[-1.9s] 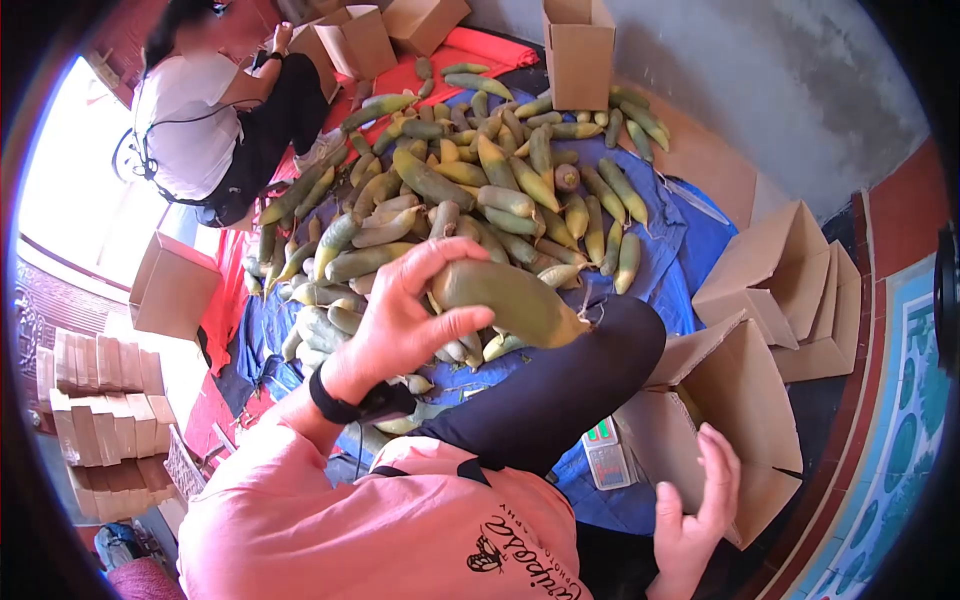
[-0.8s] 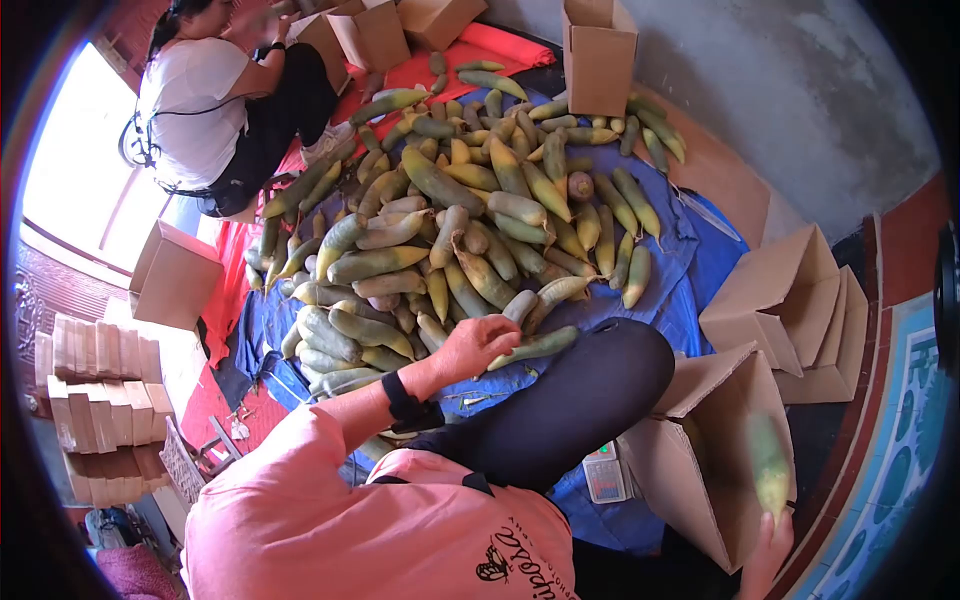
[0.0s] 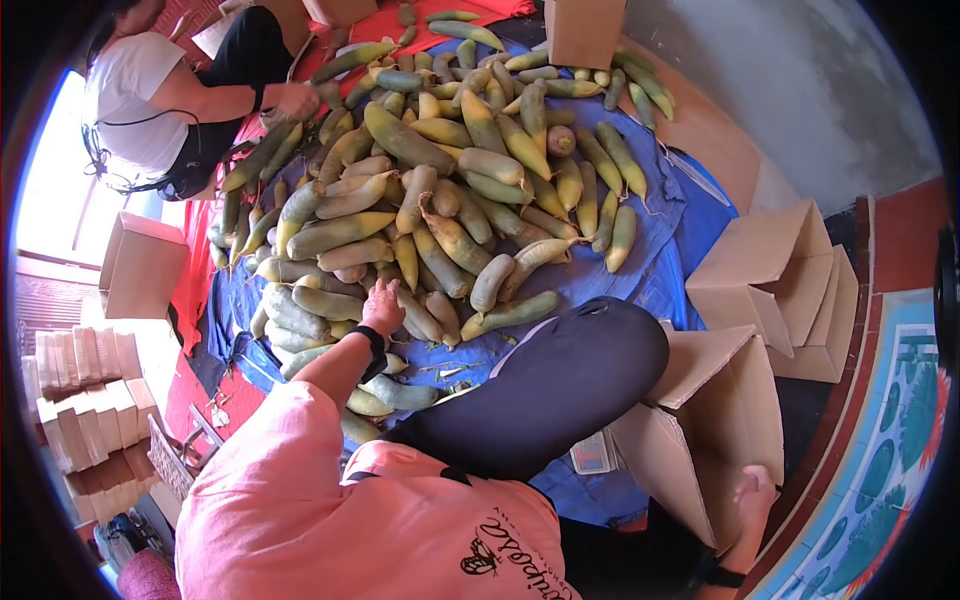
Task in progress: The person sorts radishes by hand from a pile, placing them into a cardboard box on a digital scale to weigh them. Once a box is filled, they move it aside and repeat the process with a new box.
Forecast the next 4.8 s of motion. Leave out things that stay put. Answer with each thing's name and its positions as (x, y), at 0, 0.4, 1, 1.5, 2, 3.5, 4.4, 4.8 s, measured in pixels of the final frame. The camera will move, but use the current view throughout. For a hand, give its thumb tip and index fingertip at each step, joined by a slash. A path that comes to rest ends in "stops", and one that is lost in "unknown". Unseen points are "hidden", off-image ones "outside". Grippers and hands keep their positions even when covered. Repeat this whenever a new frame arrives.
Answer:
thick pale green radish: (401, 393) (401, 393) (401, 393) (401, 393) (413, 396) (772, 488) (702, 428) (702, 428)
left hand: (401, 311)/(396, 279) (390, 321)/(383, 310) (369, 286)/(364, 280) (386, 391)/(391, 376) (395, 395)/(399, 383) (671, 460)/(711, 420) (659, 418)/(665, 414) (670, 429)/(678, 416)
right hand: (751, 479)/(742, 475) (742, 533)/(743, 529) (727, 548)/(730, 544) (726, 550)/(730, 547) (724, 552)/(728, 550) (729, 539)/(754, 512) (777, 509)/(795, 499) (733, 530)/(728, 522)

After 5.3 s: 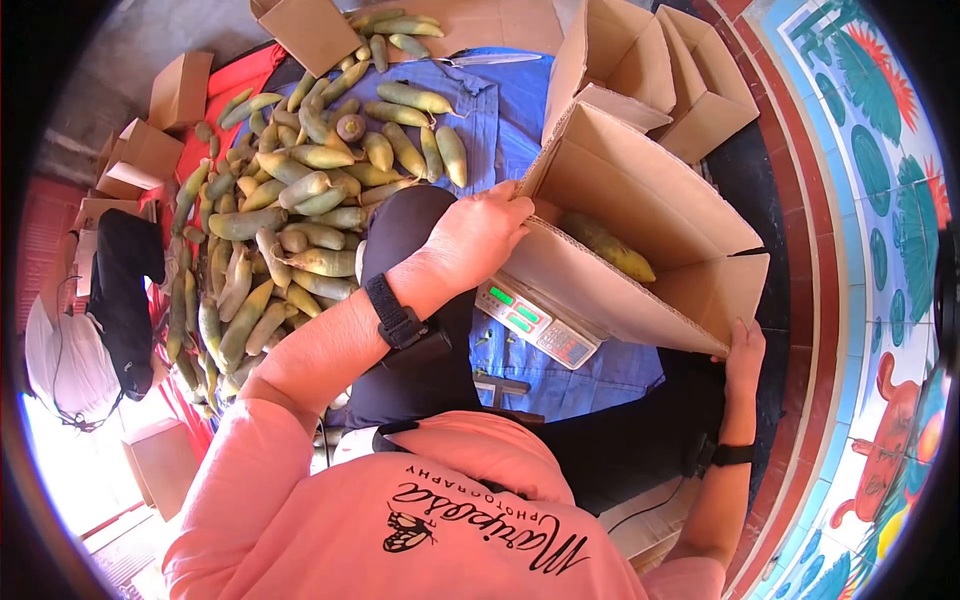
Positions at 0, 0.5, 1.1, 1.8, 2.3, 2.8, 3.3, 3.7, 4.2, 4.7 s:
long yellow-green radish: (303, 439) (303, 439) (303, 439) (303, 439) (303, 439) (309, 431) (312, 435) (295, 374) (304, 325) (303, 320)
left hand: (523, 231)/(517, 220) (510, 229)/(507, 217) (404, 306)/(395, 263) (327, 403)/(322, 399) (374, 443)/(371, 428) (386, 433)/(388, 424) (371, 432)/(366, 418) (305, 354)/(294, 347) (285, 312)/(277, 309) (289, 310)/(273, 296)
right hand: (739, 319)/(729, 317) (736, 306)/(729, 302) (756, 323)/(746, 318) (766, 333)/(756, 329) (762, 336)/(755, 329) (760, 340)/(754, 333) (760, 343)/(754, 336) (762, 348)/(758, 340) (762, 355)/(757, 348) (760, 359)/(756, 352)

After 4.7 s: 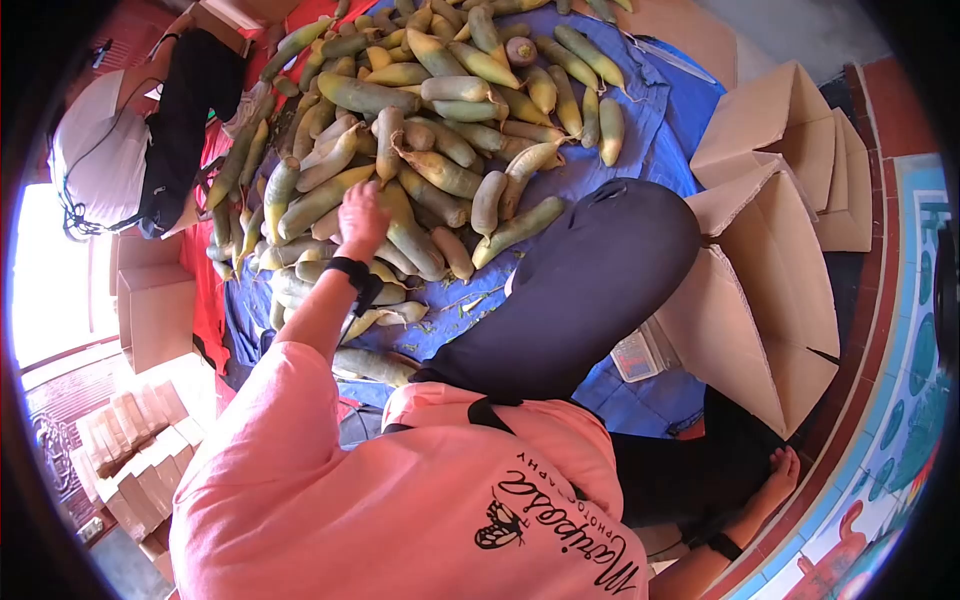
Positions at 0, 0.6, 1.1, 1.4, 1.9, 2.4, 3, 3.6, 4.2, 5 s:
short gray-green radish: (487, 202) (491, 200) (474, 221) (401, 154) (367, 129) stops
slender green radish: (519, 229) (519, 229) (519, 229) (519, 229) (519, 229) (530, 228) (544, 150) (698, 447) (807, 352) hidden
left hand: (388, 208)/(375, 185) (499, 209)/(507, 171) (472, 214)/(473, 193) (381, 153)/(372, 142) (491, 234)/(486, 211) (515, 265)/(494, 245) (500, 175)/(499, 174) (689, 433)/(694, 397) (704, 320)/(749, 279) (699, 311)/(734, 275)
right hand: (790, 454)/(788, 446) (785, 454)/(782, 449) (785, 449)/(782, 445) (787, 446)/(783, 442) (784, 452)/(779, 448) (783, 450)/(779, 448) (792, 453)/(790, 447) (721, 496)/(724, 453) (834, 386)/(823, 381) (815, 428)/(822, 417)

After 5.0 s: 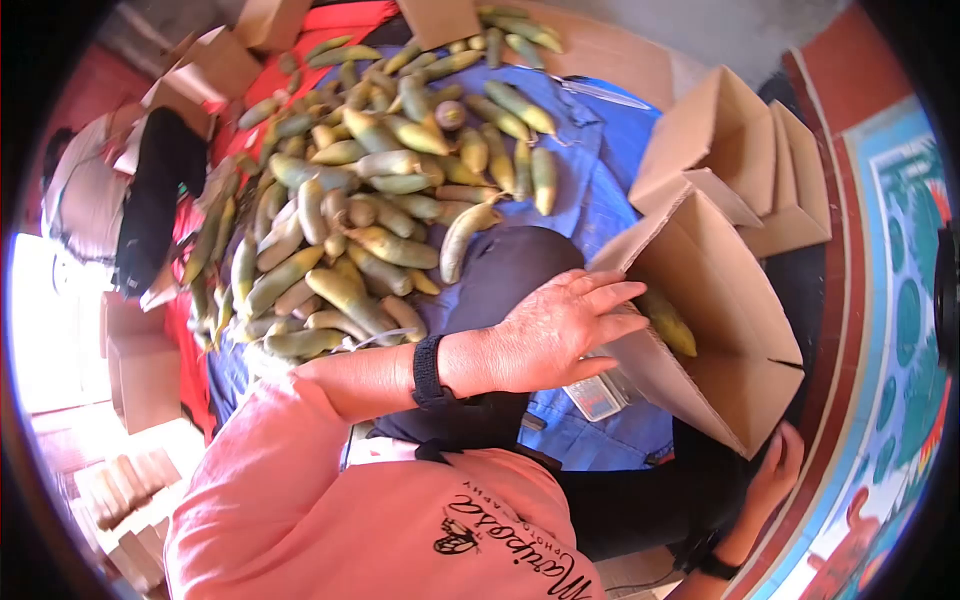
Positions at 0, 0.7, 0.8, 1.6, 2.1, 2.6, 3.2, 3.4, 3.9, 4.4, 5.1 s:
long yellow-green radish: (353, 304) (353, 304) (355, 306) (391, 228) (608, 465) (773, 384) (672, 331) stops
left hand: (599, 355)/(631, 315) (320, 295)/(326, 271) (320, 296)/(323, 273) (345, 295)/(325, 262) (554, 478)/(601, 426) (602, 366)/(652, 310) (601, 361)/(644, 306) (605, 363)/(648, 309) (598, 361)/(640, 311) (600, 357)/(634, 316) (602, 358)/(628, 316)
right hand: (779, 440)/(786, 427) (742, 473)/(750, 466) (741, 472)/(749, 466) (748, 476)/(751, 471) (675, 527)/(666, 470) (811, 442)/(803, 421) (746, 348)/(744, 340) (776, 368)/(772, 356) (756, 474)/(760, 466) (744, 471)/(750, 464) (745, 469)/(749, 466)

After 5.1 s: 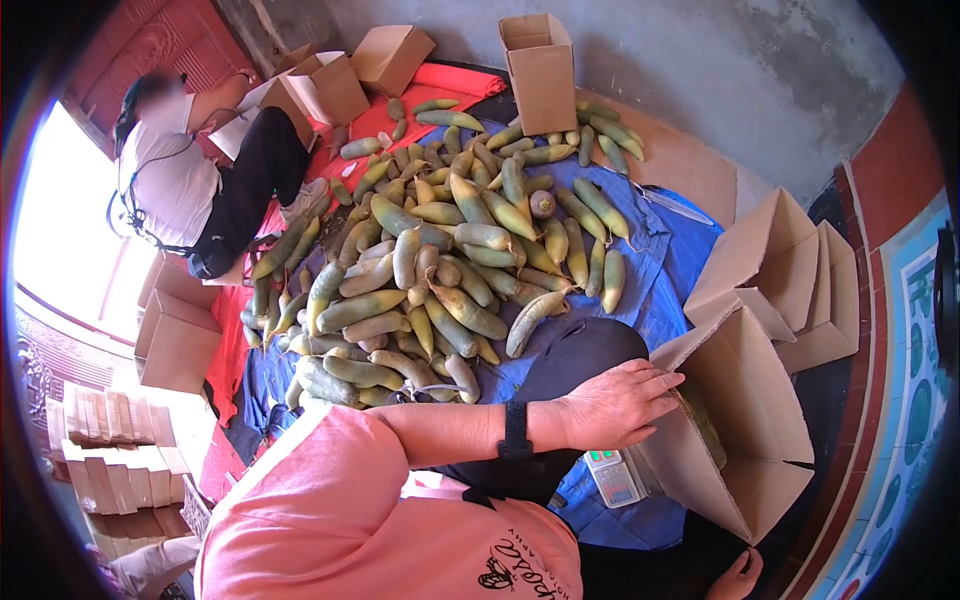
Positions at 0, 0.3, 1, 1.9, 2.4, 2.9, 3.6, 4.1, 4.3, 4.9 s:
curved pale radish: (531, 319) (531, 319) (531, 319) (543, 306) (551, 318) stops
left hand: (651, 431)/(677, 399) (651, 432)/(672, 402) (628, 364)/(640, 344) (528, 329)/(518, 306) (540, 346)/(531, 323) (514, 309)/(519, 288) (488, 282)/(495, 275) (506, 265)/(513, 248) (505, 260)/(509, 254) (466, 243)/(452, 225)

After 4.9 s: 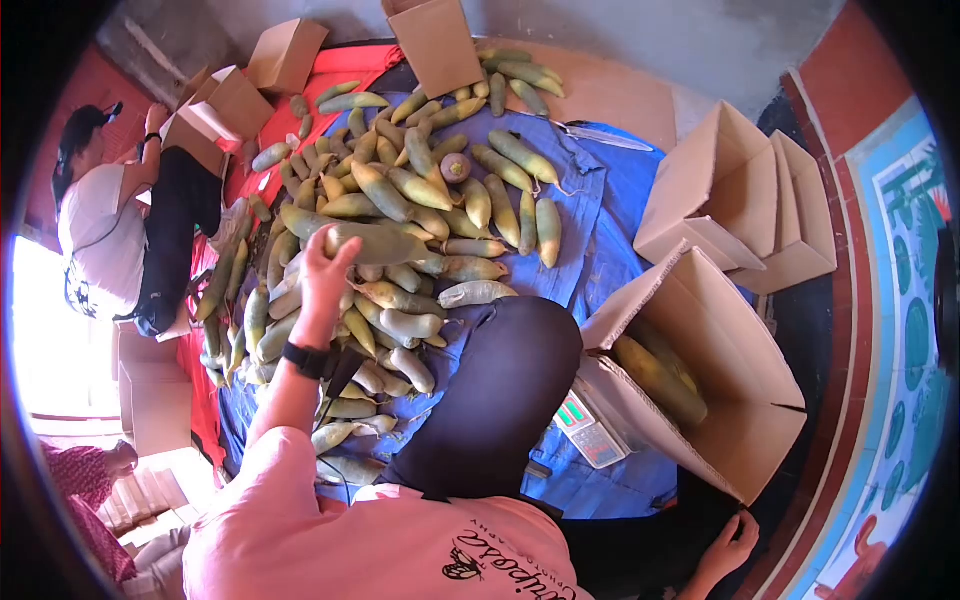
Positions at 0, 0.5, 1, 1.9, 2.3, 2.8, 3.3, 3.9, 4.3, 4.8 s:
green radish with long thin root: (375, 244) (589, 251) (678, 482) (682, 361) (670, 339) stops
tapered light green radish with yellow tip: hidden hidden hidden hidden hidden hidden hidden (511, 291) (504, 299) (494, 302)
left hand: (357, 244)/(340, 227) (469, 240)/(498, 205) (652, 457)/(672, 414) (595, 432)/(631, 385) (598, 431)/(628, 392) (464, 323)/(467, 300) (426, 317)/(418, 292) (424, 315)/(415, 291) (481, 348)/(463, 341) (481, 330)/(469, 336)
right hand: (738, 521)/(743, 517) (743, 532)/(750, 527) (688, 534)/(736, 504) (735, 409)/(735, 398) (770, 471)/(773, 465) (755, 527)/(757, 521) (751, 529)/(751, 526) unknown

